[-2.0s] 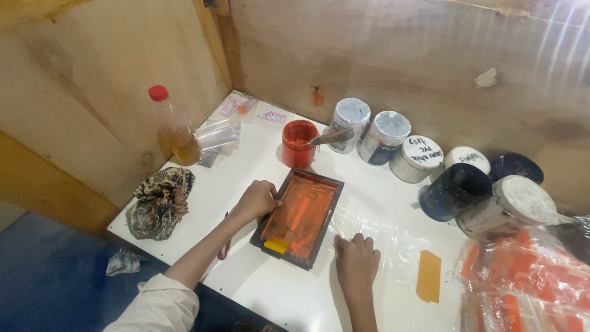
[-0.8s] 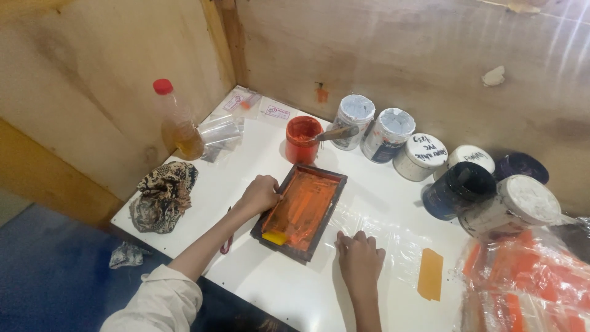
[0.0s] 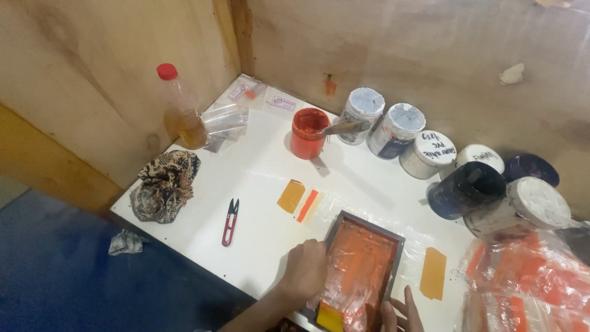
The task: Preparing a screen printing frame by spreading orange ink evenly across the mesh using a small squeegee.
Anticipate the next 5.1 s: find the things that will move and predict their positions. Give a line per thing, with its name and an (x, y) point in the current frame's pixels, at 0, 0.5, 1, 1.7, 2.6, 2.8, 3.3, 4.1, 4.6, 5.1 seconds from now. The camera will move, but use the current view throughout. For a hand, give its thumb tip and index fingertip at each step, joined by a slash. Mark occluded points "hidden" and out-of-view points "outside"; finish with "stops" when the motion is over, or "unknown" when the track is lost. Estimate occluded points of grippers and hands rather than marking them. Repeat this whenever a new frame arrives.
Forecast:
dark screen printing frame with orange mesh: (355, 274) (339, 236) (340, 232) (340, 229) stops
small yellow squeegee: (330, 316) (318, 267) (320, 262) stops
left hand: (321, 259)/(321, 266) (307, 219)/(308, 225) (325, 219)/(312, 198) (327, 222)/(313, 199) (293, 191)/(286, 188) (282, 199)/(284, 196) (276, 224)/(297, 208) (283, 225)/(296, 208) (278, 225)/(293, 208) (283, 194)/(326, 202)
right hand: (387, 298)/(408, 289) (360, 259)/(382, 246) (361, 252)/(380, 244) (356, 251)/(377, 239) (361, 254)/(380, 243) (360, 252)/(382, 244) (359, 256)/(383, 244) (357, 257)/(380, 242) (359, 254)/(381, 243) (356, 260)/(363, 246)

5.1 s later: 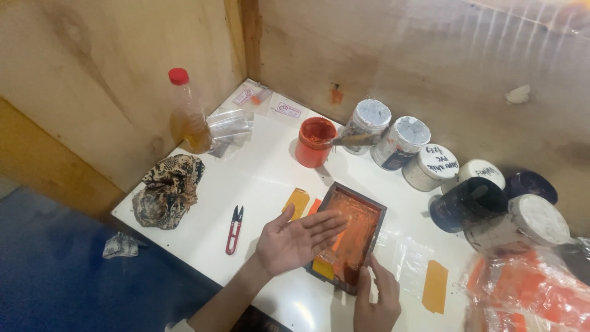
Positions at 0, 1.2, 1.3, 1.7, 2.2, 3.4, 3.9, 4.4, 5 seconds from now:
small yellow squeegee: (324, 267) (343, 229) (352, 222) (346, 229) (347, 225) (348, 217) (322, 261) (349, 219) (350, 212)
left hand: (294, 204)/(336, 213) (298, 260)/(329, 216) (298, 259)/(326, 217) (298, 262)/(321, 217) (297, 260)/(317, 219) (294, 252)/(322, 214) (293, 254)/(317, 219) (298, 260)/(316, 220) (298, 243)/(323, 214)
right hand: (364, 271)/(371, 258) (354, 234)/(351, 240) (348, 225)/(359, 230) (353, 240)/(350, 234) (359, 239)/(353, 226) (363, 229)/(352, 215) (325, 263)/(323, 256) (358, 229)/(352, 217) (360, 220)/(353, 211)

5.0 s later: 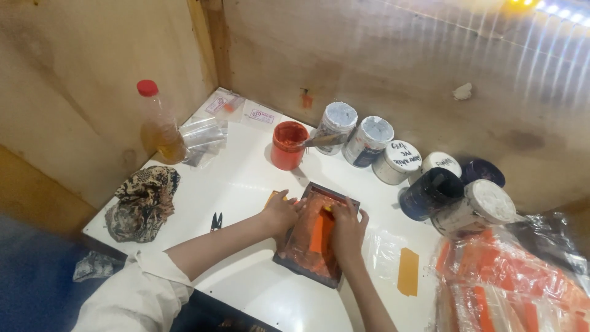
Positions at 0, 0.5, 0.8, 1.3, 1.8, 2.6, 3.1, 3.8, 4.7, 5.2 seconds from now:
small yellow squeegee: (327, 209) (311, 255) (333, 209) (318, 248) (309, 248) (307, 254) (315, 230) (311, 235) (314, 251) (317, 239)
left hand: (281, 244)/(303, 213) (282, 262)/(305, 213) (283, 264)/(301, 217) (283, 263)/(299, 217) (282, 261)/(300, 215) (281, 261)/(302, 211) (282, 262)/(303, 211) (280, 245)/(302, 215) (283, 262)/(306, 212) (283, 260)/(302, 213)
right hand: (337, 216)/(331, 209) (313, 267)/(315, 257) (346, 216)/(334, 210) (330, 267)/(323, 248) (315, 263)/(313, 249) (323, 272)/(311, 254) (316, 244)/(314, 236) (314, 245)/(311, 234) (319, 264)/(318, 251) (319, 256)/(319, 241)

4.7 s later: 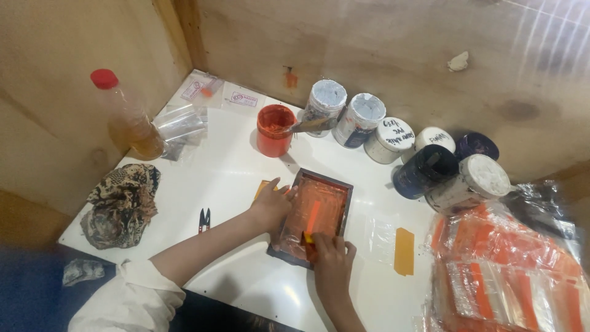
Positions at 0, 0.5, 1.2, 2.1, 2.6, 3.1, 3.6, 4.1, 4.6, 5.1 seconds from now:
small yellow squeegee: (308, 239) (311, 226) (307, 221) (313, 220) (307, 223) (315, 208) (321, 195) (313, 218) (318, 213) (307, 227)
left hand: (277, 253)/(298, 199) (277, 250)/(294, 201) (278, 252)/(296, 202) (279, 251)/(295, 201) (272, 238)/(296, 199) (273, 242)/(296, 197) (275, 241)/(293, 201) (276, 240)/(294, 201) (278, 253)/(295, 202) (278, 255)/(296, 203)
right hand: (315, 251)/(312, 238) (314, 243)/(313, 229) (319, 238)/(312, 224) (331, 235)/(319, 222) (319, 230)/(311, 222) (326, 213)/(319, 206) (330, 199)/(324, 194) (323, 224)/(319, 219) (337, 225)/(323, 213) (316, 241)/(312, 227)

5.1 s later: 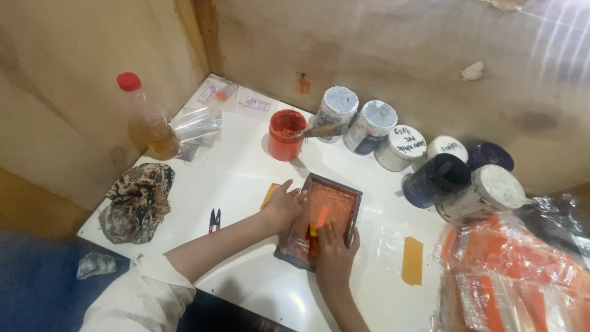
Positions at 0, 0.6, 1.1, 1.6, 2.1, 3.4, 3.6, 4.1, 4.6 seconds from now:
small yellow squeegee: (314, 231) (334, 198) (323, 242) (321, 218) (329, 196) (325, 199) (315, 212) (317, 254) (327, 210)
left hand: (285, 257)/(304, 207) (284, 239)/(303, 203) (285, 253)/(302, 204) (286, 238)/(300, 208) stops
right hand: (322, 245)/(319, 230) (346, 204)/(337, 197) (331, 261)/(330, 240) (329, 230)/(325, 218) (338, 205)/(331, 196) (335, 204)/(327, 197) (322, 217)/(315, 209) (326, 255)/(322, 251) (337, 212)/(332, 207)

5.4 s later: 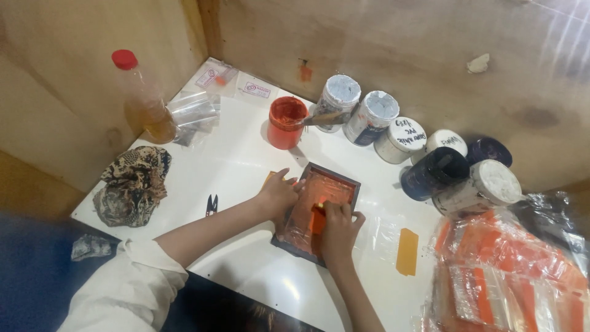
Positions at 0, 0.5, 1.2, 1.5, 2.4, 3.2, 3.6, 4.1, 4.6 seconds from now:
small yellow squeegee: (320, 206) (318, 206) (333, 199) (319, 231) (320, 196) (321, 197) (324, 206) (323, 184) (318, 192)
left hand: (281, 243)/(301, 192) (281, 230)/(299, 194) (279, 231)/(300, 194) (280, 243)/(298, 195) (282, 231)/(300, 195) stops
right hand: (332, 226)/(323, 212) (330, 212)/(325, 208) (343, 207)/(336, 201) (334, 248)/(327, 231) (335, 204)/(325, 196) (330, 207)/(324, 200) (334, 215)/(330, 206) (335, 192)/(328, 185) (326, 194)/(325, 194)

